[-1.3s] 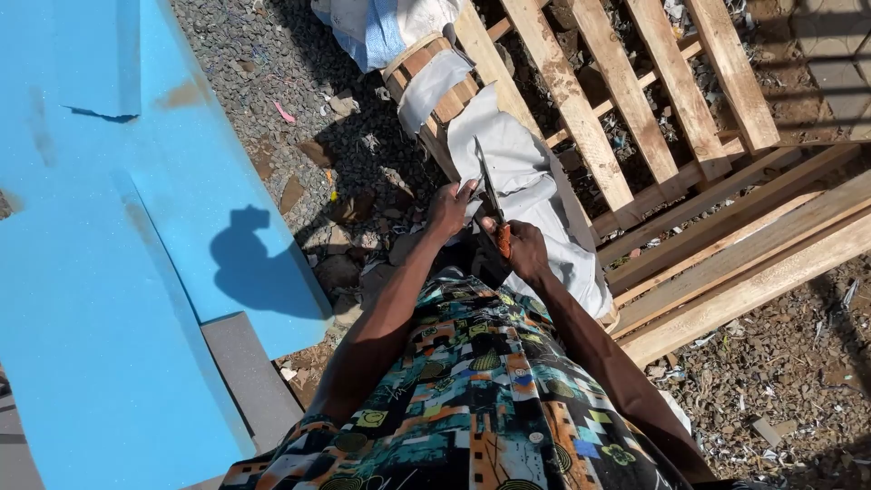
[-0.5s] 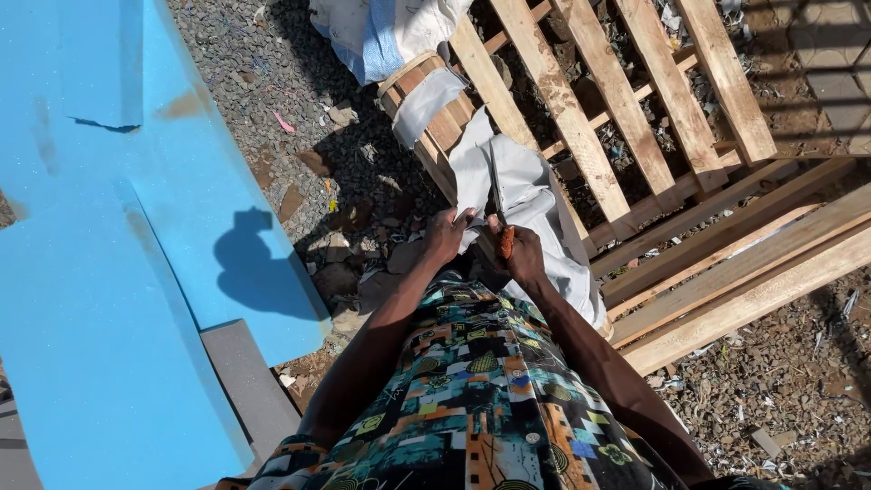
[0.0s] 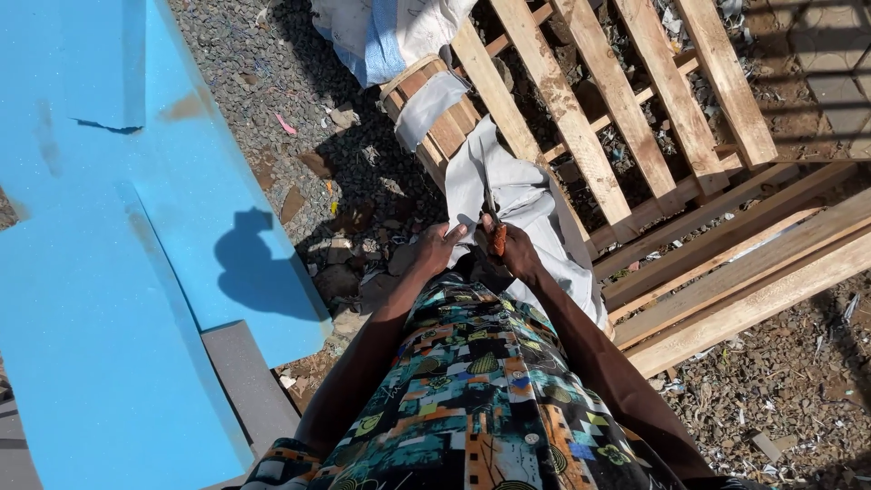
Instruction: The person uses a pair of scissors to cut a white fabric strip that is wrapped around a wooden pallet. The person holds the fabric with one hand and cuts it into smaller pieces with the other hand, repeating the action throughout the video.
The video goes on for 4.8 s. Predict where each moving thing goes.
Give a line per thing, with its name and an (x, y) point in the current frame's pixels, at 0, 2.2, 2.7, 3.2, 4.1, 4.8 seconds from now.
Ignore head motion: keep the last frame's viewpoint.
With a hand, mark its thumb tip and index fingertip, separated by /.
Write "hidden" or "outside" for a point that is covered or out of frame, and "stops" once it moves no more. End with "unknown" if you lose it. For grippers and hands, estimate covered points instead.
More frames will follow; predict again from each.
scissors with orange handles: (491, 208) (589, 285) (594, 362) (626, 347) (720, 286) (634, 401)
large white-grey fabric piece: (525, 210) (549, 263) (550, 271) (588, 297) (612, 295) (595, 327)
right hand: (485, 233)/(485, 244) (572, 292)/(563, 317) (573, 365)/(561, 384) (606, 338)/(595, 345) (686, 302)/(682, 305) (615, 414)/(614, 426)

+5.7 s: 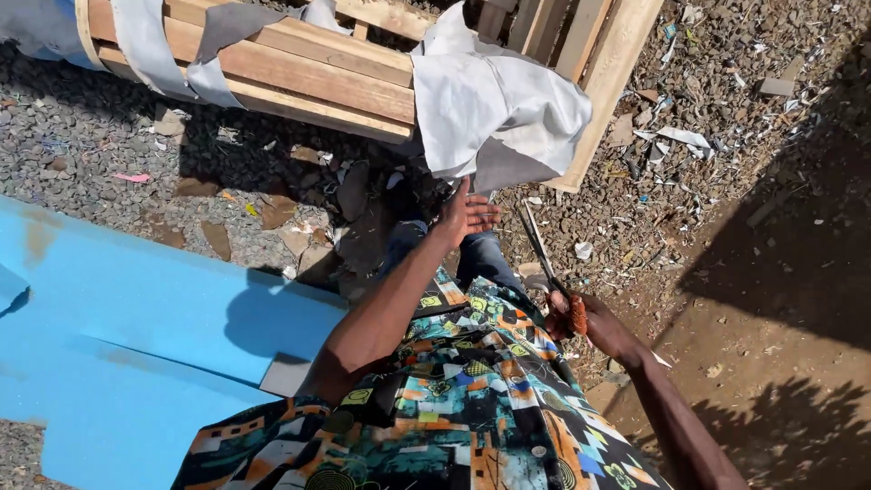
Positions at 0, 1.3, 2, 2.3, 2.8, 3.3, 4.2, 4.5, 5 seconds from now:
scissors with orange handles: (553, 276) (632, 269) (587, 253) (592, 261) (576, 262) (571, 260) (555, 242) (552, 237) (545, 228)
large white-grey fabric piece: (497, 112) (504, 127) (511, 134) (508, 137) (505, 134) (514, 137) (517, 144) (523, 148) (510, 129)
left hand: (467, 176)/(486, 202) (496, 205)/(479, 208) (506, 223)/(492, 208) (525, 212)/(494, 207) (515, 217)/(507, 213) (514, 237)/(497, 223) (508, 255)/(496, 247) (512, 265)/(490, 255) (494, 279)/(475, 272)
right hand: (558, 302)/(553, 308) (652, 298)/(642, 307) (595, 273)/(616, 286) (610, 284)/(617, 291) (590, 278)/(606, 292) (585, 285)/(593, 293) (564, 274)/(562, 266) (551, 262)/(565, 271) (539, 246)/(545, 264)

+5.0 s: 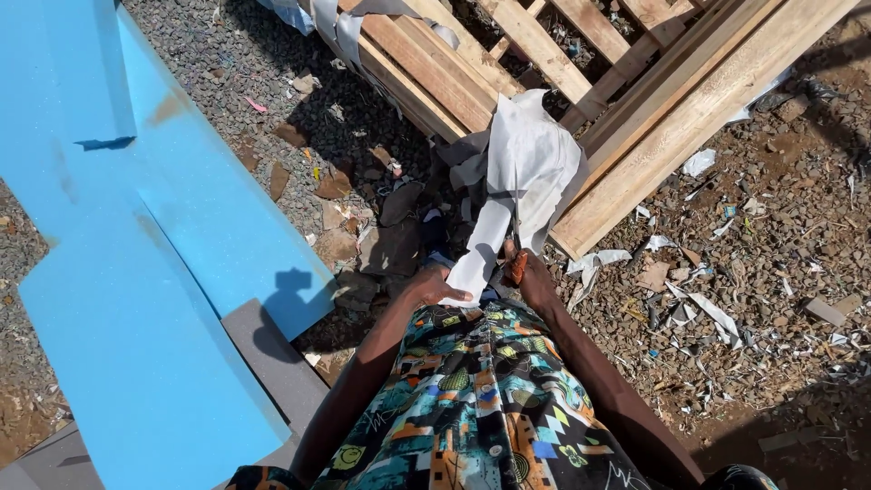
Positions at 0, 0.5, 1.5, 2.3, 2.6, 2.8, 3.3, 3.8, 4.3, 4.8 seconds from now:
scissors with orange handles: (517, 237) (508, 219) (487, 180) (475, 144) (473, 145) (472, 143) (470, 160) (482, 159) (496, 158) (491, 137)
large white-grey fabric piece: (531, 163) (532, 163) (525, 149) (518, 138) (515, 136) (518, 131) (535, 149) (533, 145) (537, 132) (516, 107)
left hand: (462, 299)/(451, 292) (459, 299)/(440, 272) (410, 282)/(399, 259) (370, 253)/(371, 233) (359, 250)/(359, 229) (351, 255)/(353, 236) (355, 217)/(347, 201) (489, 133)/(477, 125) (496, 115)/(487, 116) (472, 85)/(463, 90)
right hand: (504, 246)/(504, 274) (500, 235)/(500, 259) (482, 194)/(475, 222) (469, 148)/(457, 181) (467, 148)/(454, 181) (466, 146)/(456, 180) (446, 169)/(454, 191) (467, 158)/(468, 192) (487, 165)/(480, 194) (487, 141)/(476, 178)

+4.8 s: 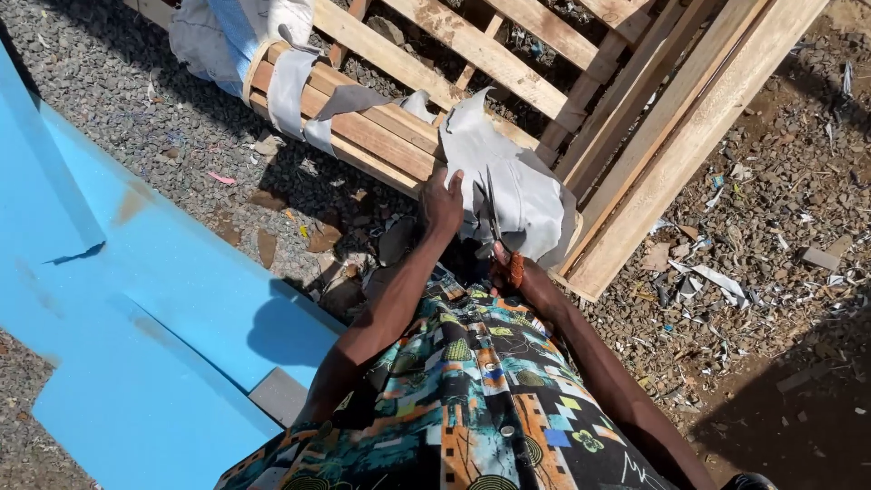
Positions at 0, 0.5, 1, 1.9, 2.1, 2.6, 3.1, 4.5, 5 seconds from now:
scissors with orange handles: (498, 238) (520, 248) (489, 222) (488, 210) (485, 205) (477, 196) (473, 194) (462, 211) (470, 206)
large white-grey fabric piece: (510, 184) (511, 188) (513, 185) (510, 178) (516, 181) (511, 172) (511, 180) (513, 184) (497, 170)
left hand: (462, 172)/(452, 173) (458, 179)/(446, 176) (478, 201)/(456, 199) (466, 226)/(448, 211) (462, 231)/(442, 220) (462, 254)/(444, 243) (445, 273)/(439, 260) (431, 126)/(436, 122) (395, 114)/(396, 126)
right hand: (497, 249)/(490, 278) (530, 264)/(529, 290) (486, 233)/(488, 264) (486, 225)/(489, 251) (478, 222)/(485, 247) (474, 212)/(479, 237) (469, 198)/(475, 226) (469, 228)/(477, 240) (474, 228)/(480, 239)

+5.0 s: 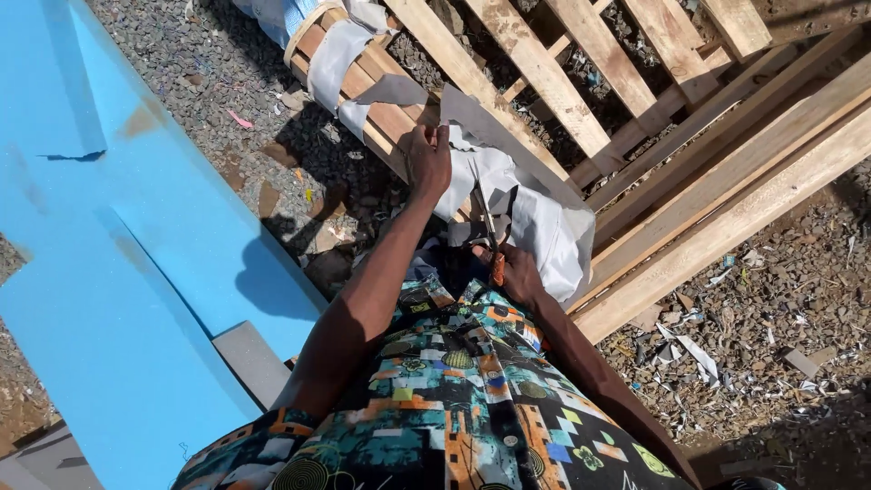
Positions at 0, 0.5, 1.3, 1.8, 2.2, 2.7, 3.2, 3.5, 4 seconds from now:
scissors with orange handles: (491, 234) (489, 227) (476, 209) (481, 197) (477, 214) (490, 216) (483, 214) (481, 222) (477, 216)
left hand: (442, 119)/(439, 129) (460, 169)/(456, 183) (453, 172)/(441, 183) (456, 181)/(439, 192) (461, 137)/(435, 132) (427, 131)/(416, 130) (419, 138)/(421, 147) (415, 146)/(408, 136) (423, 155)/(422, 157)
right hand: (489, 259)/(491, 268) (482, 240)/(487, 265) (473, 227)/(472, 247) (472, 222)/(472, 241) (477, 234)/(480, 257) (477, 233)/(494, 253) (471, 228)/(491, 252) (476, 236)/(478, 261) (475, 232)/(490, 258)

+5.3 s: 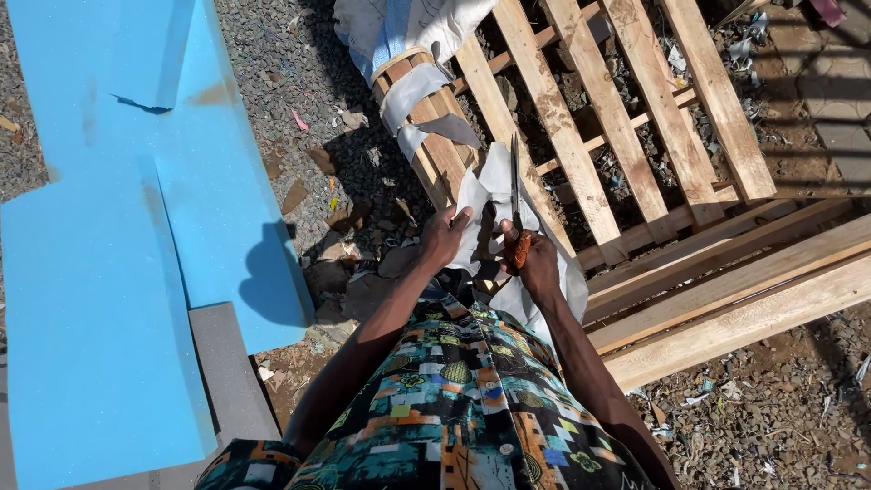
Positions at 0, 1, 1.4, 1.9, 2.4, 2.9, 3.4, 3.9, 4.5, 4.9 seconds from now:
scissors with orange handles: (517, 218) (559, 248) (553, 254) (560, 311) (539, 392) (554, 373) (588, 338) (540, 309) (528, 350) (517, 384)
large white-grey fabric piece: (531, 225) (524, 288) (524, 288) (524, 288) (529, 308) (506, 321) (528, 301) (501, 245) (496, 308) (493, 306)
long white-grey fabric strip: hidden (526, 45) (419, 82) (414, 89) stops
left hand: (465, 209)/(463, 218) outside (334, 203)/(340, 207) (481, 286)/(477, 283) (518, 316)/(506, 319) (485, 294)/(479, 281) (549, 226)/(531, 209) (478, 226)/(459, 218) (467, 344)/(460, 312) (457, 359)/(472, 346)
right hand: (496, 226)/(502, 255) (540, 257)/(540, 281) (536, 263)/(538, 289) (534, 312)/(533, 336) (510, 378)/(505, 401) (528, 369)/(521, 362) (544, 330)/(546, 348) (519, 321)/(516, 324) (499, 357)/(506, 366) (485, 388)/(479, 385)

